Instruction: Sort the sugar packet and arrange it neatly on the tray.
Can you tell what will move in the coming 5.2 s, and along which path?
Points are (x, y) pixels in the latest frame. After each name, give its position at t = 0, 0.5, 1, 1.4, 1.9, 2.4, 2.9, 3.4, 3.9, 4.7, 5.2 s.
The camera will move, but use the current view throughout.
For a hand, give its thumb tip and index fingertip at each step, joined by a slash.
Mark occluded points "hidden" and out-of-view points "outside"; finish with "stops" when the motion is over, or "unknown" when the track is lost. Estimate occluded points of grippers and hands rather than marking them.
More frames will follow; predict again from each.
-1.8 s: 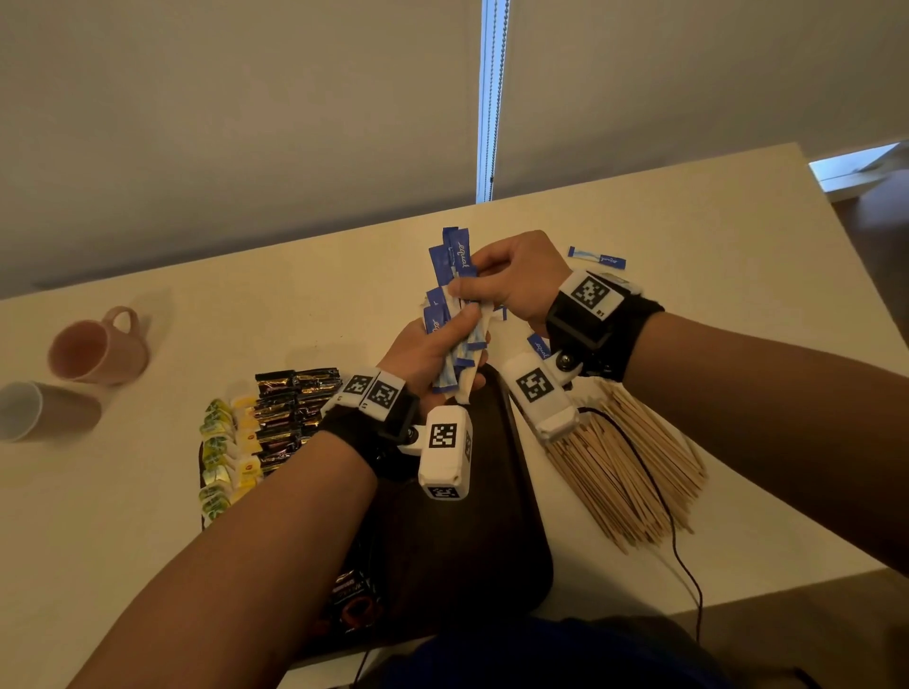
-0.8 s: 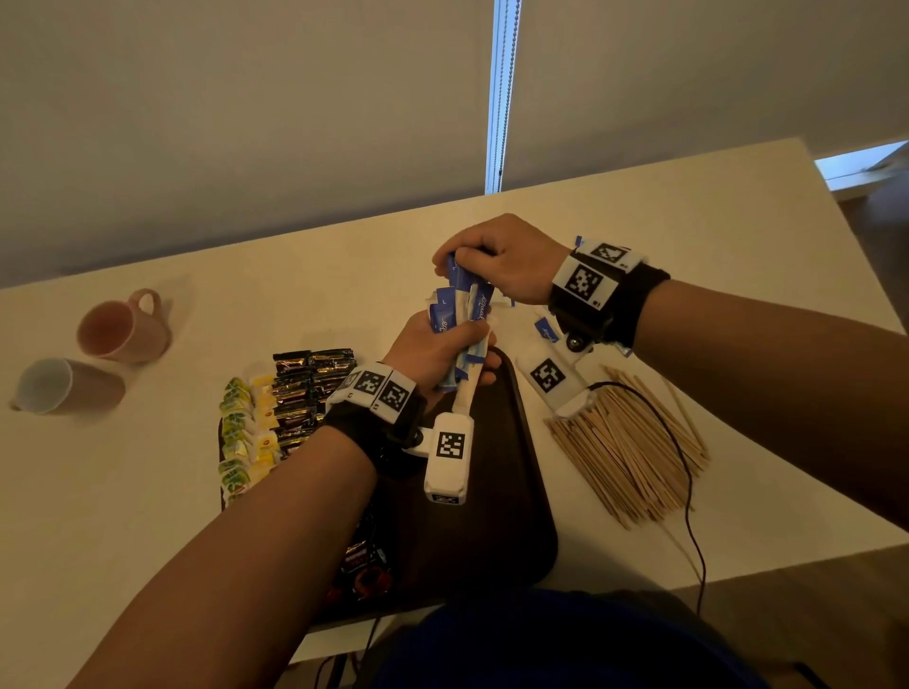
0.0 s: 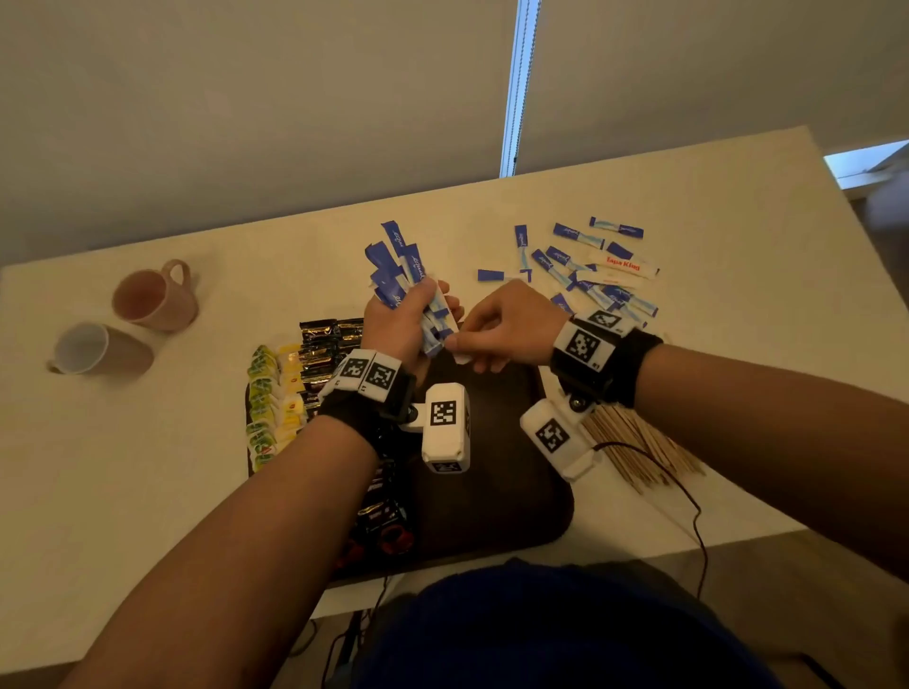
bunch of blue sugar packets: (408, 287) (381, 325) (384, 349) (390, 347) (390, 359) (377, 361) (350, 357) (343, 354) stops
white sugar packet with red lettering: (460, 354) (490, 365) (481, 367) (501, 348) stops
pair of blue sugar packets: hidden hidden hidden hidden (400, 325) (394, 318) (420, 384) (425, 372) (422, 366) (406, 368) (400, 355)
left hand: (427, 282)/(437, 287) (401, 323)/(405, 330) (405, 351)/(405, 351) (411, 347)/(411, 347) (415, 357)/(418, 351) (397, 347)/(406, 348) (367, 340)/(370, 350) (361, 336)/(365, 345) stops
right hand: (447, 338)/(458, 346) (500, 391)/(513, 382) (486, 384)/(491, 373) (509, 361)/(515, 361) (399, 317)/(403, 327) (395, 327)/(399, 334) (426, 386)/(434, 383) (446, 384)/(450, 378) (426, 350)/(440, 347) (416, 369)/(420, 364) (410, 358)/(412, 351)

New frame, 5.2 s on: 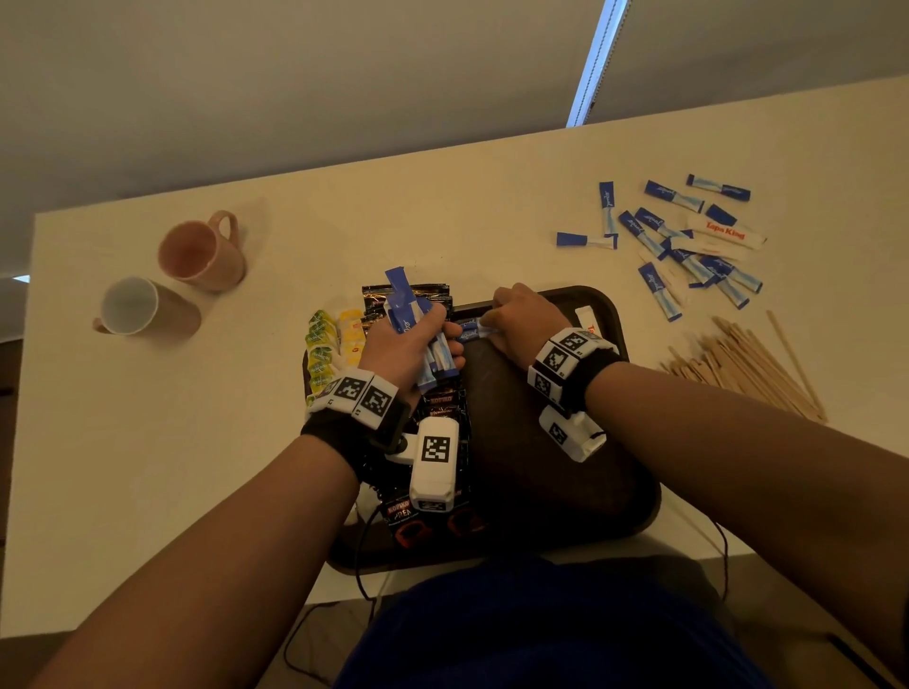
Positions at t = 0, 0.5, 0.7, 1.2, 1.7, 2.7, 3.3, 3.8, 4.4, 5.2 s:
bunch of blue sugar packets: (419, 325) (436, 336) (457, 342) (459, 340) (443, 334) (442, 328) (441, 325) (438, 323) (462, 346) (433, 350)
pair of blue sugar packets: (474, 328) (493, 335) stops
pair of blue sugar packets: hidden hidden hidden (500, 352) (535, 326) (534, 363) (539, 343) (533, 327) (536, 330) (542, 339)
blue sugar packet: hidden hidden hidden hidden hidden hidden hidden hidden (479, 307) (513, 353)
left hand: (440, 307)/(445, 316) (459, 320)/(470, 322) (480, 335)/(493, 331) (484, 334)/(491, 327) (470, 323)/(482, 339) (465, 316)/(476, 331) (468, 313)/(480, 329) (465, 312)/(477, 325) (496, 334)/(508, 344) (464, 323)/(472, 341)
right hand: (483, 331)/(482, 323) (467, 288)/(465, 294) (466, 308)/(461, 302) (484, 309)/(483, 306) (515, 288)/(517, 284) (539, 357)/(537, 345) (546, 341)/(540, 332) (541, 322)/(531, 313) (471, 306)/(475, 312) (508, 358)/(520, 351)

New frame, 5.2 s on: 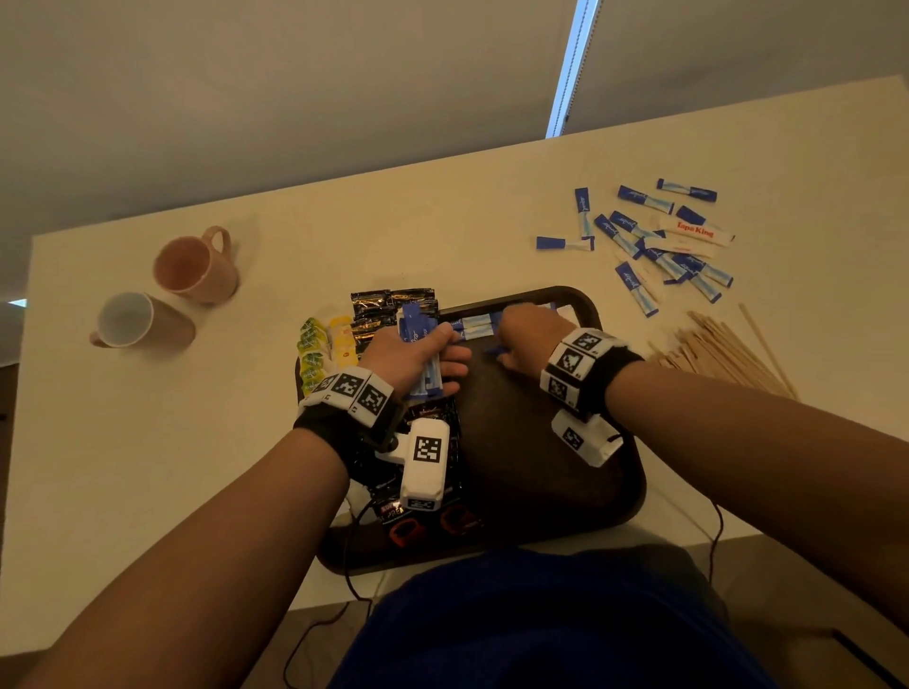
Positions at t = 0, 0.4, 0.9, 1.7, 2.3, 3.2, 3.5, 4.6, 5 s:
blue sugar packet: (498, 351) (508, 347) (514, 339) (526, 334) stops
blue sugar packet: hidden (502, 386) (502, 386) (493, 379) (495, 378) (481, 348) stops
blue sugar packet: hidden hidden hidden hidden hidden hidden hidden (479, 336) (498, 362)
left hand: (449, 322)/(458, 339) (448, 322)/(458, 338) (451, 320)/(459, 337) (449, 322)/(459, 338) (450, 321)/(458, 339) (434, 313)/(446, 324) (449, 306)/(462, 320) (454, 332)/(473, 337) (440, 325)/(458, 332)
right hand: (494, 356)/(506, 349) (512, 357)/(508, 340) (530, 329)/(530, 324) (507, 373)/(509, 365) (509, 374)/(502, 366) (458, 326)/(465, 333) (454, 294)/(454, 297) (476, 294)/(477, 297) (503, 382)/(502, 383)

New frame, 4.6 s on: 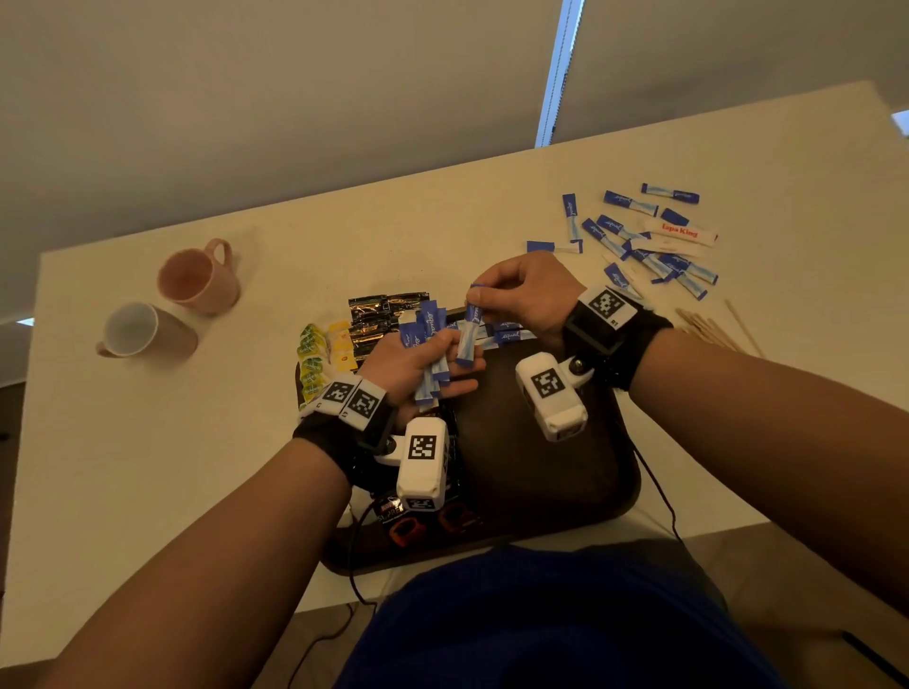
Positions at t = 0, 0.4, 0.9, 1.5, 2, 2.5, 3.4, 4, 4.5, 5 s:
bunch of blue sugar packets: (428, 349) (413, 344) (417, 344) (412, 343) (406, 340) (412, 341) (418, 346) (412, 345) (407, 329) (430, 339)
blue sugar packet: (470, 330) (490, 357) (509, 385) (491, 401) (466, 361) (476, 358) stops
blue sugar packet: hidden (531, 399) (531, 399) hidden hidden (521, 396) (528, 362) hidden hidden hidden
left hand: (448, 330)/(467, 335) (434, 324)/(452, 331) (438, 322)/(456, 331) (435, 322)/(452, 328) (426, 318)/(444, 324) (432, 320)/(450, 326) (439, 325)/(456, 331) (433, 323)/(450, 328) (425, 301)/(440, 311) (460, 333)/(464, 316)
right hand: (467, 293)/(468, 295) (498, 380)/(497, 381) (512, 399)/(525, 383) (502, 391)/(505, 378) (476, 357)/(481, 346) (523, 400)/(520, 385) (536, 356)/(535, 350) (493, 356)/(497, 351) (444, 301)/(446, 307) (442, 310)/(447, 312)

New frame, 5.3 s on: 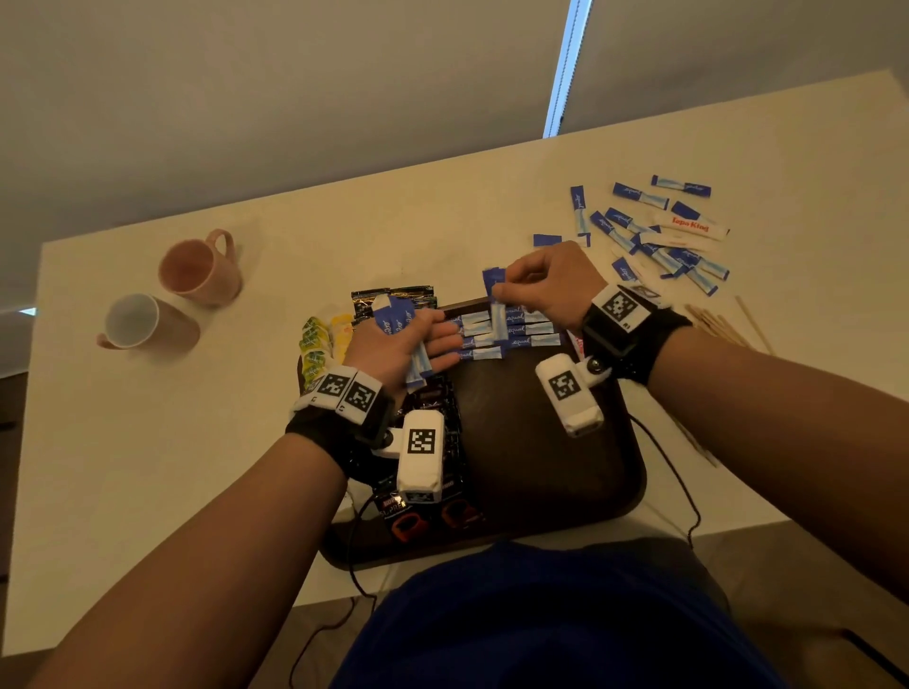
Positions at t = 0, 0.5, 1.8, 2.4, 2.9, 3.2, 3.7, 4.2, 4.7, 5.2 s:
blue sugar packet: (496, 303) (523, 368) (480, 368) stops
blue sugar packet: hidden hidden (520, 377) (526, 377) (530, 374) (532, 385) (523, 362) (512, 352) hidden hidden
left hand: (432, 311)/(446, 318) (434, 312)/(447, 318) (426, 309)/(438, 317) (445, 314)/(458, 323) (442, 318)/(456, 326) (445, 318)/(459, 325) (440, 317)/(454, 323) (435, 315)/(447, 323) (421, 313)/(435, 321) (418, 296)/(438, 308)
right hand: (493, 287)/(498, 289) (520, 353)/(510, 349) (517, 351)/(511, 349) (537, 366)/(540, 360) (542, 383)/(537, 367) (534, 385)/(532, 371) (531, 361)/(527, 350) (517, 361)/(520, 354) (481, 366)/(487, 359) (475, 322)/(479, 311)

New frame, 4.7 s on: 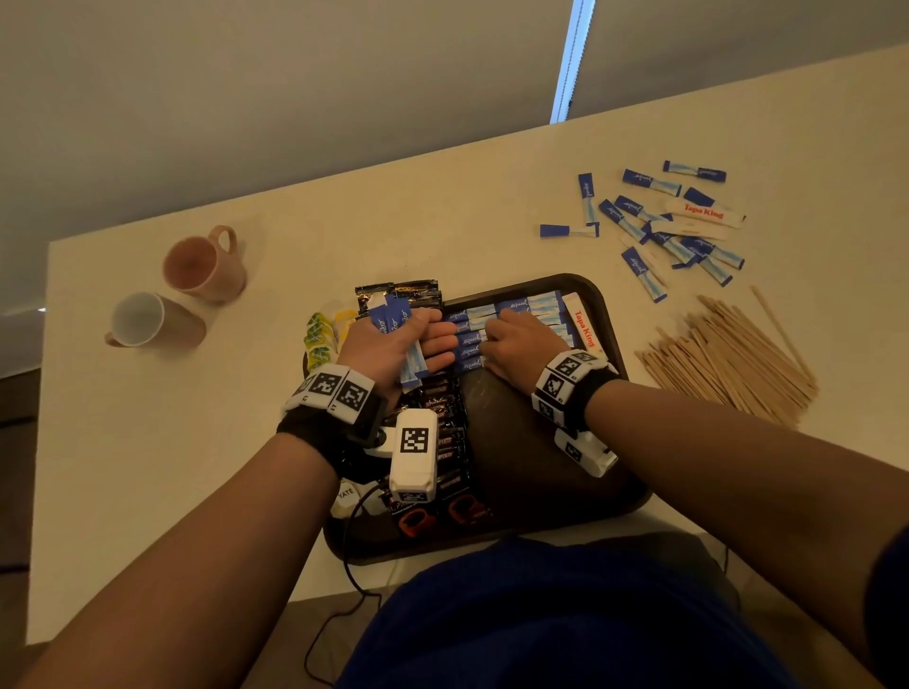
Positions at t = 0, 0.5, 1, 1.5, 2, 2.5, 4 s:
bunch of blue sugar packets: (399, 337) (406, 334) (425, 350) (423, 355) (417, 344) (407, 337) (418, 344)
blue sugar packet: hidden hidden hidden (466, 349) (474, 341) (550, 404) (527, 359)
left hand: (425, 309)/(440, 316) (422, 292)/(442, 304) (453, 336)/(468, 331) (450, 321)/(472, 326) (445, 321)/(462, 334) (434, 308)/(451, 324) (451, 316)/(463, 318)
right hand: (487, 360)/(494, 353) (480, 317)/(484, 306) (439, 319)/(431, 305) (461, 302)/(457, 297) (471, 295)/(470, 291) (523, 388)/(518, 382) (532, 360)/(528, 348)

